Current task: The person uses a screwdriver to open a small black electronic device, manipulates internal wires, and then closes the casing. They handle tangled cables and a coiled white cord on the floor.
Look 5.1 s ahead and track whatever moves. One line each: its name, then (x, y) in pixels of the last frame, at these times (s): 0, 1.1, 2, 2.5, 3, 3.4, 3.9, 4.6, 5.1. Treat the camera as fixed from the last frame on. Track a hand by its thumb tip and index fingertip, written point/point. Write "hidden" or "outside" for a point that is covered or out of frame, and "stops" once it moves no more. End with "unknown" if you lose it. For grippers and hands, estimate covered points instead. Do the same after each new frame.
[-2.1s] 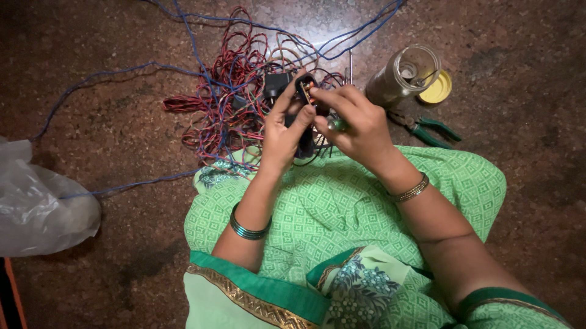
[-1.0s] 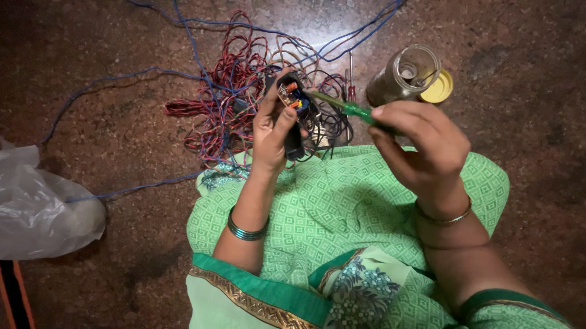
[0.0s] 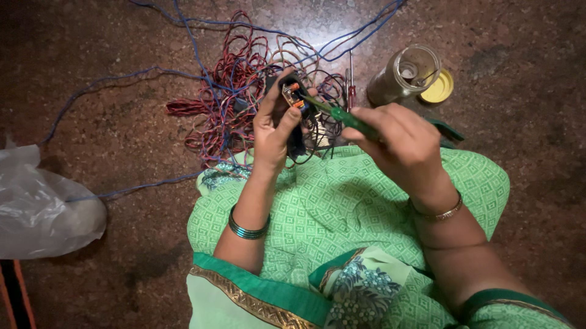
black power adapter: (295, 97) (306, 99) (317, 108) (301, 97) (295, 95) (299, 96) (296, 95) (297, 97) (299, 101)
green-handled screwdriver: (342, 116) hidden hidden (379, 108) (353, 109) (339, 118) (326, 123) (361, 114) (357, 108)
left hand: (297, 109)/(287, 71) (304, 109)/(298, 75) (322, 122)/(312, 87) (299, 108)/(298, 79) (294, 102)/(291, 73) (299, 106)/(292, 76) (296, 104)/(289, 75) (298, 107)/(290, 74) (302, 112)/(295, 76)
right hand: (343, 133)/(356, 110) (314, 139)/(326, 82) (318, 137)/(313, 94) (384, 92)/(379, 72) (379, 113)/(394, 93) (345, 130)/(363, 109) (336, 135)/(340, 121) (360, 120)/(389, 107) (362, 114)/(390, 100)

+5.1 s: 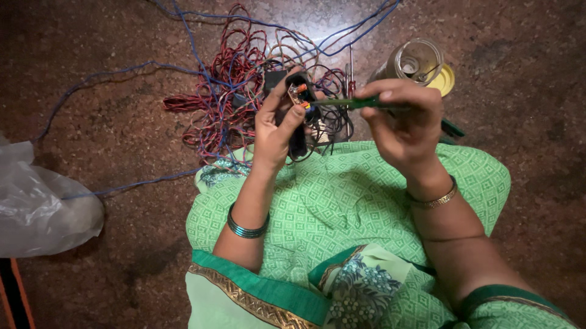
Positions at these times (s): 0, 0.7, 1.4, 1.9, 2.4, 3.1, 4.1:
black power adapter: (299, 95) (290, 94) (290, 93) (297, 111) (297, 117) (299, 116) (297, 108)
green-handled screwdriver: (359, 103) (341, 115) (342, 119) (362, 117) (359, 130) (366, 130) (339, 126)
left hand: (302, 107)/(295, 70) (276, 95)/(287, 73) (273, 98)/(285, 69) (305, 135)/(287, 79) (305, 140)/(293, 86) (295, 138)/(299, 82) (301, 127)/(297, 77)
right hand: (364, 110)/(393, 95) (345, 126)/(370, 118) (340, 132)/(370, 126) (374, 128)/(406, 122) (368, 141)/(398, 137) (373, 144)/(405, 140) (341, 142)/(362, 144)

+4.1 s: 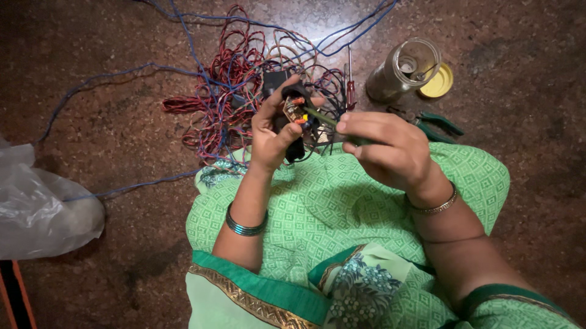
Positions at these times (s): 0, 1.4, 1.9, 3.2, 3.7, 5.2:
black power adapter: (296, 108) (297, 101) (294, 96) (278, 81) (297, 92) (283, 105)
green-handled screwdriver: (337, 125) (335, 118) (350, 120) (357, 96) stops
left hand: (299, 127)/(295, 77) (301, 118)/(293, 73) (298, 113)/(289, 72) (274, 84)/(271, 60) (297, 107)/(291, 66) (244, 100)/(238, 71)
right hand: (340, 142)/(361, 143) (331, 132)/(346, 114) (343, 132)/(369, 111) (312, 104)/(314, 99) (320, 95)/(314, 90) (300, 123)/(310, 102)

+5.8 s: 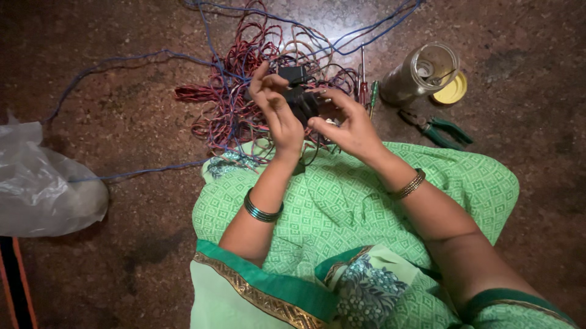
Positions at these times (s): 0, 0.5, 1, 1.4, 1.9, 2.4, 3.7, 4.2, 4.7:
black power adapter: (301, 104) (304, 104) (306, 108) (326, 82) (329, 90) (331, 90) (333, 84) (337, 89) (335, 93)
left hand: (273, 95)/(263, 66) (277, 98)/(265, 70) (281, 109)/(277, 81) (319, 100)/(311, 62) (304, 109)/(307, 69) (310, 109)/(313, 73) (317, 102)/(316, 69) (321, 99)/(317, 74) (326, 102)/(319, 76)
right hand: (311, 122)/(313, 94) (310, 121)/(315, 101) (315, 127)/(321, 98) (340, 101)/(331, 89) (339, 113)/(342, 63) (337, 109)/(345, 71) (346, 95)/(349, 69) (350, 96)/(354, 76) (350, 102)/(360, 90)

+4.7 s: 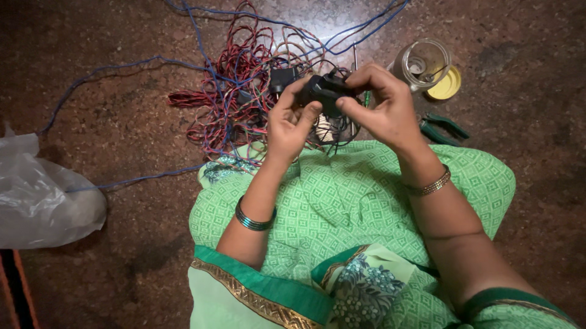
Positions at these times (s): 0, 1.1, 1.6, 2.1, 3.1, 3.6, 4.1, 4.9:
black power adapter: (327, 95) (314, 96) (324, 91) (320, 94) (328, 106) (317, 102) (323, 101) (324, 93)
left hand: (319, 104)/(311, 78) (296, 94)/(297, 73) (316, 112)/(294, 74) (316, 113)/(298, 78) (332, 129)/(314, 92) (324, 126)/(300, 83) (321, 123)/(301, 88) (320, 107)/(304, 79)
right hand: (341, 104)/(351, 91) (325, 116)/(334, 81) (335, 108)/(344, 69) (325, 115)/(331, 76) (322, 128)/(335, 77) (334, 116)/(336, 81) (339, 116)/(343, 83) (345, 101)/(358, 81)

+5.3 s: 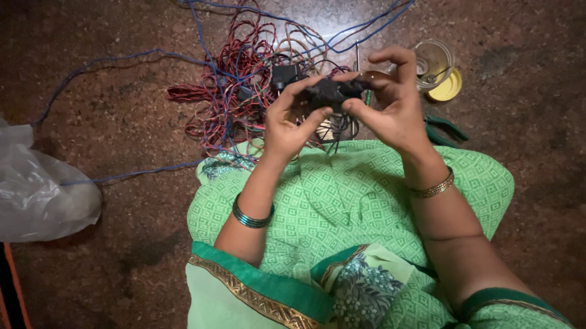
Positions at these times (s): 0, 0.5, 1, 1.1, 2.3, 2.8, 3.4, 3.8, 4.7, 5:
black power adapter: (331, 94) (331, 95) (331, 100) (332, 100) (334, 108) (333, 108) (314, 106) (329, 109) stops
left hand: (327, 111)/(317, 79) (328, 112)/(316, 80) (330, 113)/(320, 81) (332, 114)/(322, 83) (336, 120)/(325, 90) (335, 125)/(326, 92) (292, 101)/(314, 89) (326, 119)/(326, 87) (320, 120)/(318, 89) (322, 111)/(315, 80)
right hand: (346, 105)/(377, 64) (344, 106)/(365, 68) (345, 112)/(345, 87) (346, 114)/(346, 89) (346, 112)/(341, 85) (349, 119)/(344, 84) (331, 142)/(333, 87) (330, 128)/(338, 88) (352, 111)/(364, 64) (346, 112)/(355, 78)

